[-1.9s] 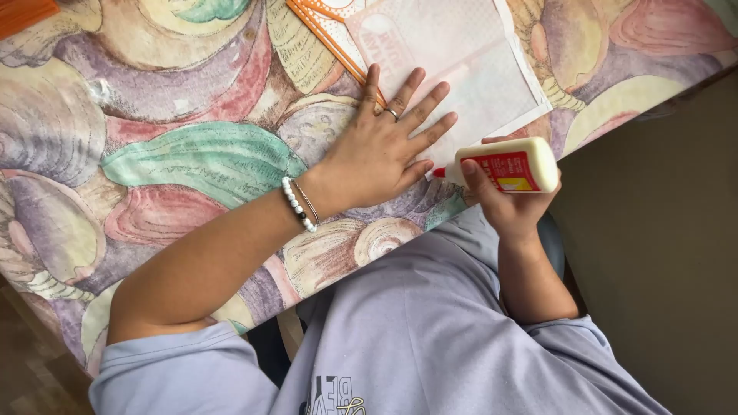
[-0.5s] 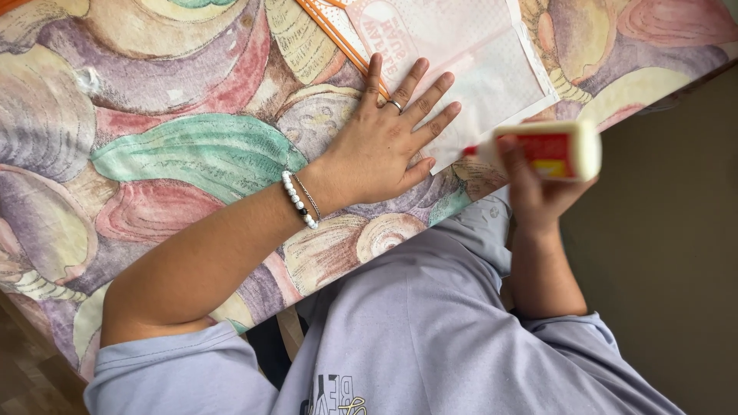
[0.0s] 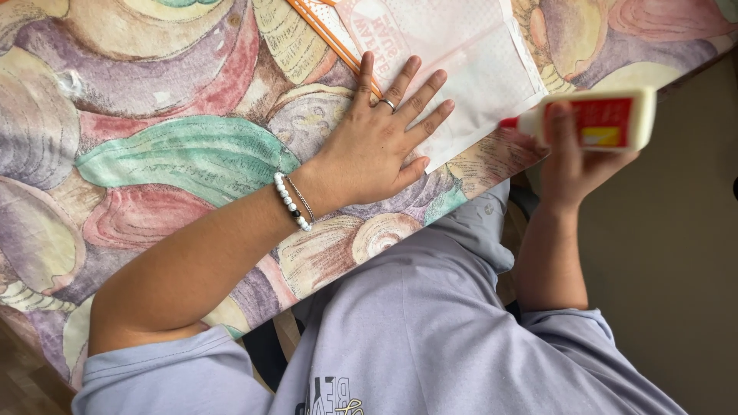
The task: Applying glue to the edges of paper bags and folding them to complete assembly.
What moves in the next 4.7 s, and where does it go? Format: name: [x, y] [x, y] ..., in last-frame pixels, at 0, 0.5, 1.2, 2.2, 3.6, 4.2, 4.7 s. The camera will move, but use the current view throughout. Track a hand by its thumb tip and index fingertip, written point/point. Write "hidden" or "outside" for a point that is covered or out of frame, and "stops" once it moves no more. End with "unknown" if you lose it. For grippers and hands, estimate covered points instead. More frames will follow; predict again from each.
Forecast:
white glue bottle with red tip: [586, 121] [631, 98] [639, 93] [666, 53] stops
orange and white paper bag: [450, 63] [449, 61] [450, 60] [476, 93] [478, 120] [473, 149] [466, 165]
left hand: [430, 163]/[454, 104] [434, 165]/[456, 103] [435, 165]/[456, 103] [435, 178]/[452, 153] [422, 116]/[434, 116] [447, 137]/[458, 117] [442, 127]/[451, 111]
right hand: [562, 99]/[576, 112] [613, 82]/[649, 99] [625, 72]/[648, 102] [497, 53]/outside [590, 152]/outside [530, 128]/[658, 43] [530, 115]/[641, 28]

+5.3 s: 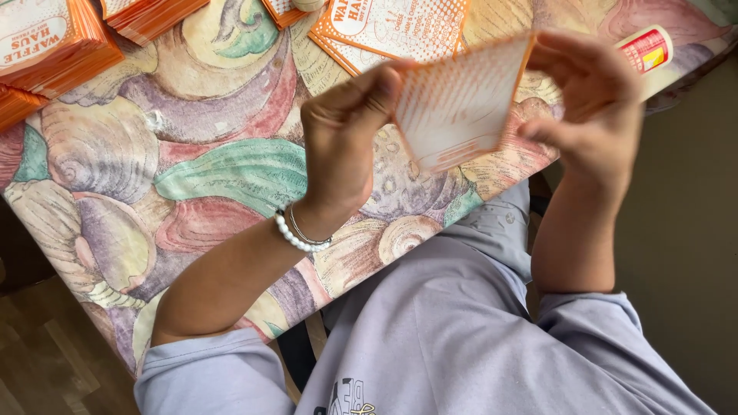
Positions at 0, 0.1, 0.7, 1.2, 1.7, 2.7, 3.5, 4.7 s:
orange and white paper bag: [459, 104] [452, 90] [483, 115] [493, 112] [493, 157] [498, 151] outside [708, 5]
left hand: [395, 83]/[404, 66] [370, 69]/[387, 55] [424, 87]/[389, 121] [415, 86]/[417, 86] [423, 149]/[424, 119] [449, 229]/[461, 174] [424, 174]/[423, 118] [363, 106]/[364, 108]
right hand: [524, 141]/[547, 35] [476, 159]/[515, 55] [548, 103]/[612, 42] [564, 99]/[620, 41] [519, 101]/[524, 84] [545, 165]/[581, 126] outside [438, 99]/[412, 85]

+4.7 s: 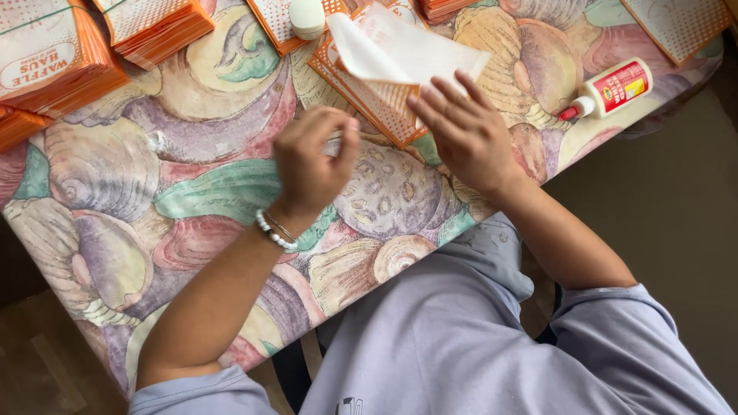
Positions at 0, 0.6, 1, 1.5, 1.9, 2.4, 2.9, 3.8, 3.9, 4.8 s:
white glue bottle with red tip: [613, 89] [613, 89] [605, 94] [653, 74] [534, 149] [435, 198] [424, 208] [446, 194] [441, 203] [472, 178]
orange and white paper bag: [398, 60] [386, 122] [396, 129] [399, 130] stops
left hand: [355, 127]/[356, 129] [369, 175]/[385, 137] [383, 178]/[404, 143] [388, 177]/[408, 145] [384, 207]/[412, 160] stops
right hand: [428, 120]/[403, 107] [470, 153]/[466, 99] [627, 114]/[603, 63] [644, 96]/[668, 64] [533, 151]/[544, 106] [408, 209]/[423, 184] [402, 209]/[418, 189] [428, 191]/[453, 179] [421, 199]/[439, 187] [455, 167]/[479, 154]

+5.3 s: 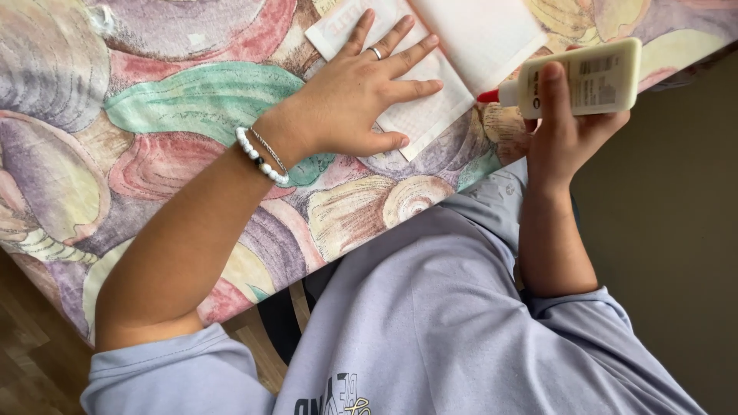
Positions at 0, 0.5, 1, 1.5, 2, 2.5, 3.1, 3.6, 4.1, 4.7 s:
white glue bottle with red tip: [571, 82] [667, 92] [559, 140] [536, 142] [546, 135] [569, 121] [555, 127] [570, 116] [643, 84] [643, 79]
orange and white paper bag: [429, 48] [406, 64] [441, 55] [439, 67] [440, 68] [440, 66] [445, 65] [439, 66] stops
left hand: [405, 147]/[441, 87] [414, 134]/[455, 61] [450, 145]/[470, 98] [433, 163]/[455, 112] stops
right hand: [552, 71]/[580, 64] [663, 81]/[642, 68] [501, 140]/[521, 123] [497, 137]/[517, 126] [510, 130]/[537, 118] [537, 115]/[572, 103] [534, 119]/[560, 105] [552, 107]/[606, 98] [630, 73]/[653, 91] [628, 63]/[647, 65]

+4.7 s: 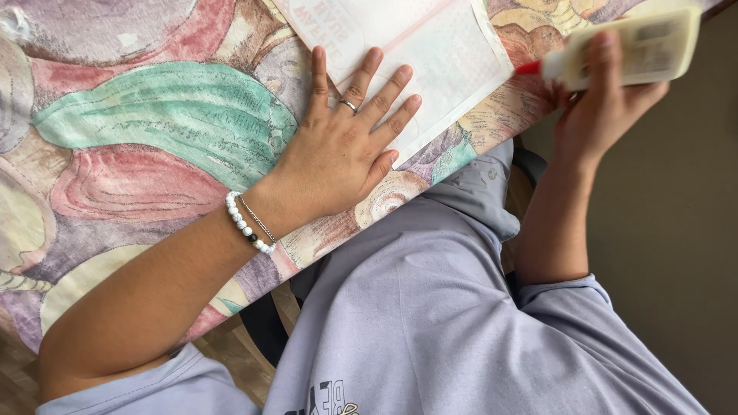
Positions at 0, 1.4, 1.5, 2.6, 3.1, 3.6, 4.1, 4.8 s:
white glue bottle with red tip: [620, 52] [658, 7] stops
orange and white paper bag: [401, 48] [422, 89] [413, 111] [450, 97] [431, 124] [431, 114] [434, 110] [437, 69]
left hand: [402, 157]/[421, 100] outside [313, 20]/[352, 33] [392, 107]/[358, 21] [385, 106]/[391, 82] [371, 96]/[374, 84] [374, 98]/[378, 79] [336, 43]/[332, 44]
right hand: [605, 35]/[626, 35] [471, 84]/[505, 72] [469, 97]/[483, 85] [463, 68]/outside [465, 94]/outside [492, 83]/outside [499, 111]/outside [515, 67]/outside

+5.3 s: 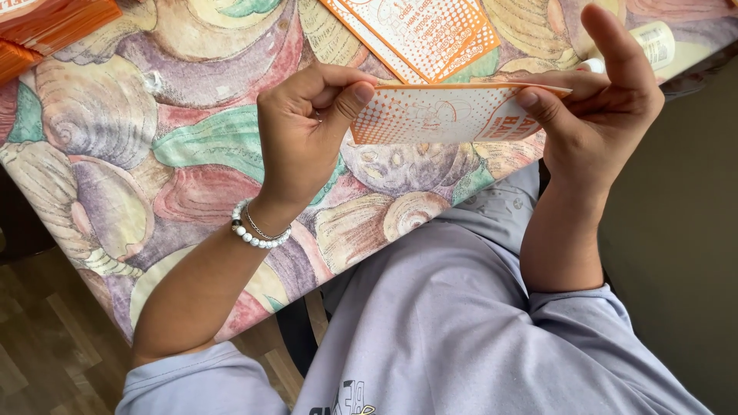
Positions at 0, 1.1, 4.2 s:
orange and white paper bag: [450, 113] [444, 131] outside
left hand: [369, 88]/[368, 85] [430, 193]/[423, 119] [423, 111]/[411, 52]
right hand: [520, 90]/[596, 16] [445, 102]/[423, 97] outside

